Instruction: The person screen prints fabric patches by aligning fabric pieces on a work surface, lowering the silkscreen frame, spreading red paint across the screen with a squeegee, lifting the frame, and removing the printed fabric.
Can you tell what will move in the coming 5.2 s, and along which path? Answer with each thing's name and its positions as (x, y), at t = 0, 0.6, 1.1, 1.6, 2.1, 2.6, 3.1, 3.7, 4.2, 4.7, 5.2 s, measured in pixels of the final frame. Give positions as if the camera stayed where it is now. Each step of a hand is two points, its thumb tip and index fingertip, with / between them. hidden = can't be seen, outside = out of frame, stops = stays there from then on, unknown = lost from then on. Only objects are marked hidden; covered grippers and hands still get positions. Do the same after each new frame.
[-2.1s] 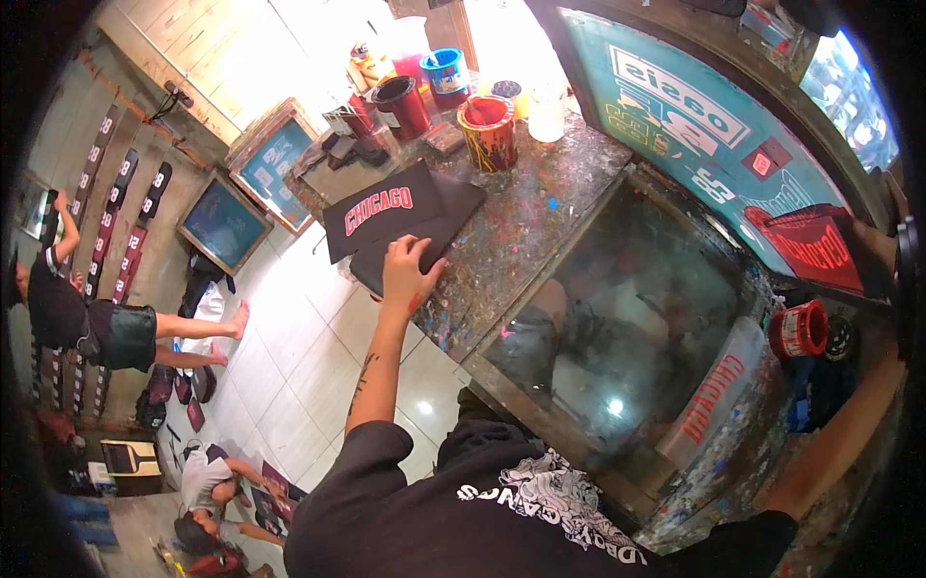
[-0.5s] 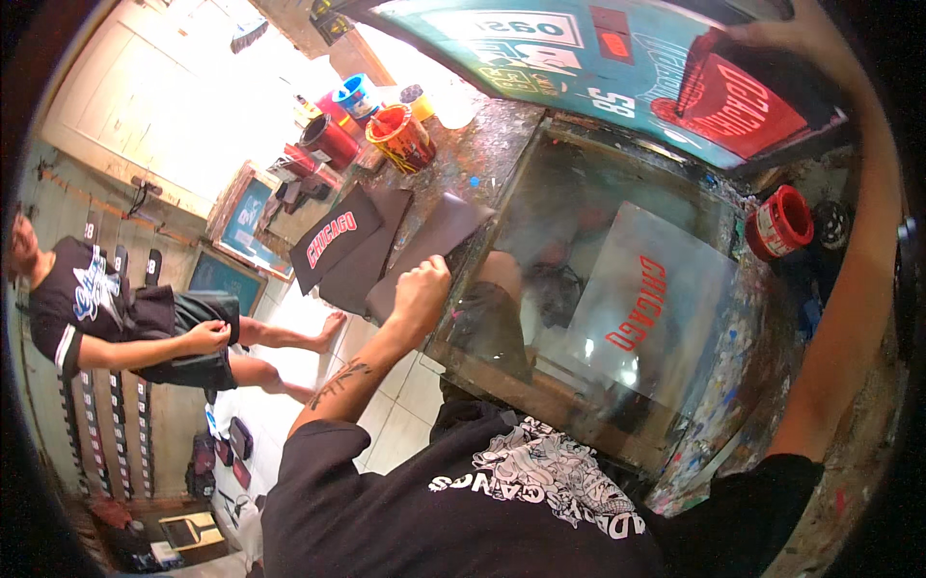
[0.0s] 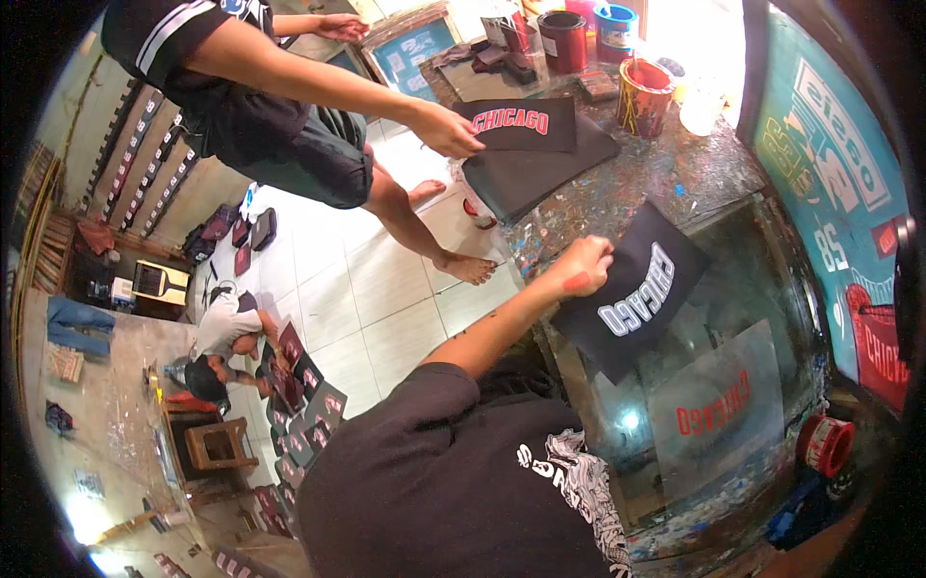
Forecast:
wooden silkscreen frame with blue mesh: (877, 251) (873, 240) (893, 270) (896, 277) (895, 275) (895, 275) (894, 272) (894, 273) (894, 276) (896, 276) (882, 279)
transparent film with red CHICAGO lettering: (716, 409) (716, 409) (716, 409) (716, 409) (716, 409) (716, 409) (716, 409) (716, 409) (716, 409) (716, 409) (750, 502)
black CHICAGO fabric patch: (634, 292) (698, 381) (698, 390) (696, 396) (705, 401) (703, 400) (700, 399) (698, 399) (698, 399) (698, 398) (772, 423)
left hand: (609, 260)/(609, 252) (687, 343)/(684, 342) (695, 358)/(691, 355) (671, 356)/(698, 347) (673, 364)/(709, 350) unknown

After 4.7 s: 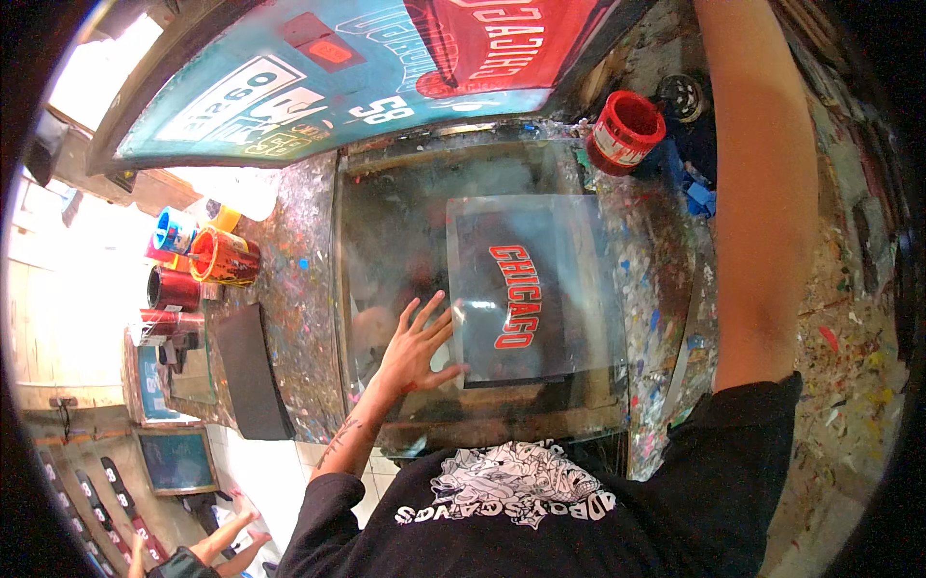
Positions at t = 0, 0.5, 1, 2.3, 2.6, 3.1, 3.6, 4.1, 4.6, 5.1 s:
wooden silkscreen frame with blue mesh: (352, 65) (344, 105) (421, 279) (417, 279) (374, 251) (306, 128) (326, 107) (348, 87) (354, 76) (355, 77)
small squeegee: hidden hidden (525, 362) (542, 368) (573, 233) hidden hidden hidden hidden hidden
transparent film with red CHICAGO lettering: (532, 288) (638, 280) (533, 290) stops
black CHICAGO fabric patch: (514, 296) (514, 292) (514, 292) (514, 292) (514, 292) (401, 299) (224, 411) (98, 463) stops
black CHICAGO fabric patch: hidden hidden hidden hidden hidden (492, 305) (492, 305) (513, 304) stops
left hand: (463, 368)/(459, 316) (595, 389)/(600, 314) (443, 405)/(425, 388) (440, 406)/(421, 385) (417, 346)/(383, 333) (367, 279)/(364, 272) (290, 359)/(278, 366) (473, 359)/(461, 319) (471, 375)/(465, 317) (471, 379)/(466, 319)
right hand: (484, 6)/outside (521, 76)/outside (509, 368)/(520, 350) (512, 412)/(525, 374) (552, 303)/(552, 197) (530, 57)/outside unknown

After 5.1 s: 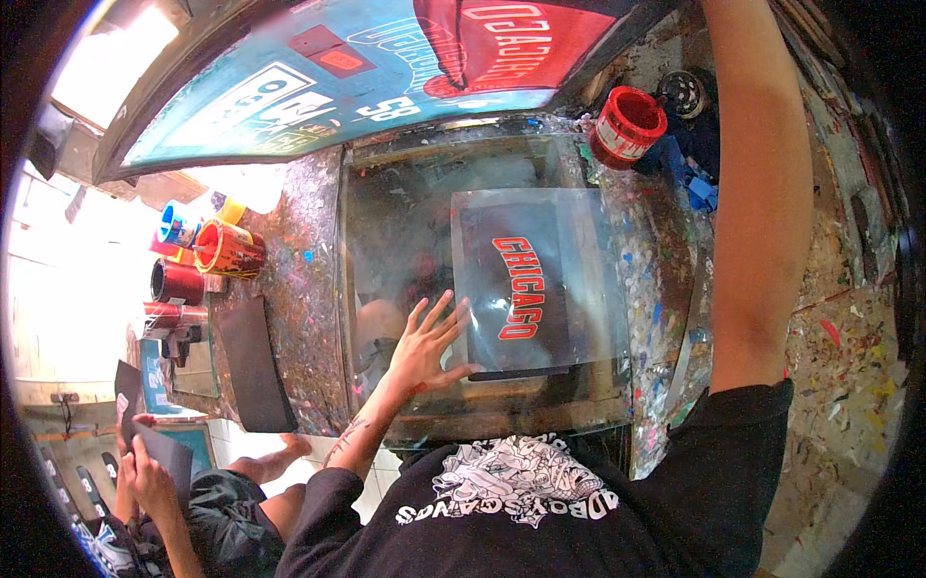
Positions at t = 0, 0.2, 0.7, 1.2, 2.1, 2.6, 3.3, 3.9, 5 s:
wooden silkscreen frame with blue mesh: (365, 66) (363, 66) (362, 66) (368, 61) (420, 268) (428, 261) (426, 272) (406, 267) (382, 86)
small squeegee: hidden hidden hidden hidden (536, 340) (516, 216) (521, 268) (542, 342) hidden
black CHICAGO fabric patch: (519, 289) (519, 289) (519, 289) (520, 289) hidden hidden hidden hidden (267, 356)
left hand: (475, 371)/(470, 311) (474, 370)/(469, 311) (472, 368)/(468, 311) (466, 351)/(466, 310) (449, 399)/(434, 380) (457, 395)/(445, 376) (455, 402)/(445, 381) (437, 387)/(417, 362) (242, 386)/(229, 404)
right hand: outside outside outside outside (528, 353)/(530, 335) (499, 222)/(502, 202) (509, 270)/(510, 260) (521, 384)/(522, 333) outside

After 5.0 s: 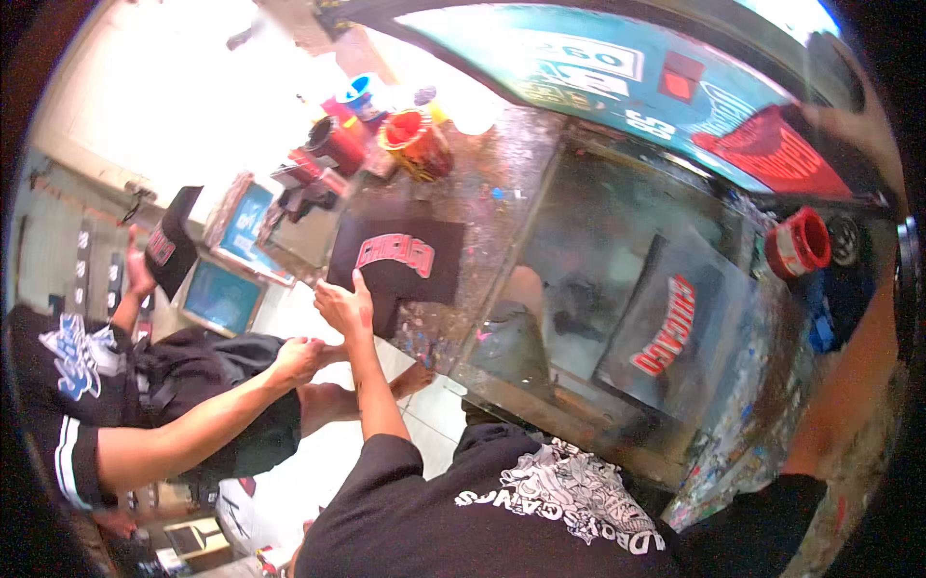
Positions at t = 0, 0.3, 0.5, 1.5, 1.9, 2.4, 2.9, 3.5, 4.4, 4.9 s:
wooden silkscreen frame with blue mesh: (651, 94) (653, 78) (672, 81) (702, 82) (711, 84) (698, 80) stops
transparent film with red CHICAGO lettering: (677, 327) (677, 327) (677, 327) (677, 327) (677, 327) (677, 327) (677, 327) (677, 327) (677, 327) (719, 324)
left hand: (348, 271)/(323, 279) (570, 322)/(547, 318) (596, 343)/(581, 326) unknown
right hand: (813, 108)/(817, 41) (789, 109)/(784, 31) (797, 115)/(789, 40) (794, 100)/(788, 61) (801, 100)/(793, 72) (796, 87)/(792, 70) (795, 88)/(791, 64) (799, 97)/(796, 66) (806, 106)/(804, 68) (803, 105)/(806, 62)

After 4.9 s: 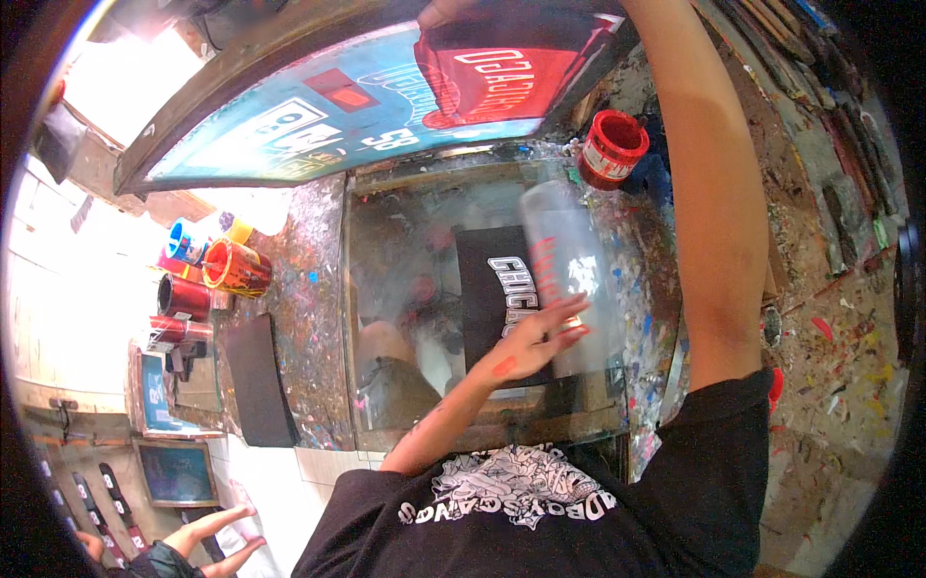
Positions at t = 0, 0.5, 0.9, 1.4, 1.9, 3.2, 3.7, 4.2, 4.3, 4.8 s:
wooden silkscreen frame with blue mesh: (366, 98) (427, 287) (430, 284) (430, 288) (422, 288) hidden (346, 122) (372, 98) stops
small squeegee: hidden (531, 356) (513, 289) (518, 286) (537, 371) hidden hidden hidden hidden hidden
transparent film with red CHICAGO lettering: (567, 275) (657, 281) (657, 281) (657, 281) (657, 281) (657, 281) (561, 274) (531, 299) stops
black CHICAGO fabric patch: (508, 301) hidden hidden hidden hidden (267, 359) (266, 369) stops
left hand: (577, 339)/(588, 306) (440, 413)/(415, 392) (442, 414)/(425, 395) (446, 413)/(429, 397) (442, 408)/(420, 389) (237, 386)/(240, 397) (565, 358)/(568, 321) (473, 380)/(467, 339) (473, 384)/(466, 342) unknown
right hand: (467, 39)/outside (501, 386)/(523, 353) (510, 291)/(507, 281) (512, 292)/(513, 283) (518, 412)/(527, 373) unknown

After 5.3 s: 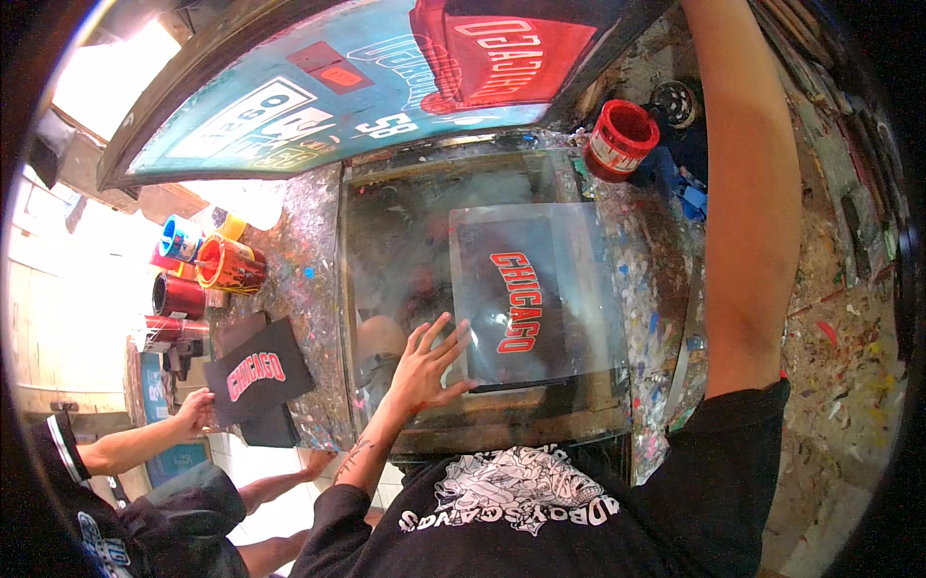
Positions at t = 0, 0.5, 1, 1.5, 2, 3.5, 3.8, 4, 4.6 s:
wooden silkscreen frame with blue mesh: (357, 84) (358, 86) (409, 266) (426, 283) (430, 283) (366, 107) (388, 95) (339, 108) (357, 92)
small squeegee: hidden hidden (565, 323) (516, 332) (520, 250) hidden hidden hidden hidden
black CHICAGO fabric patch: (517, 302) (516, 303) (516, 303) hidden hidden (282, 339) (259, 377) stops
left hand: (474, 384)/(468, 332) (469, 341)/(473, 323) (435, 395)/(388, 360) (450, 410)/(429, 395) (449, 411)/(434, 392) (243, 361)/(246, 362) (309, 366)/(297, 372) (449, 348)/(428, 359) (474, 370)/(468, 322)
right hand: outside (493, 1)/outside (533, 365)/(564, 306) (501, 329)/(505, 314) (509, 256)/(510, 246) (528, 29)/outside (575, 2)/outside (499, 7)/outside (470, 5)/outside

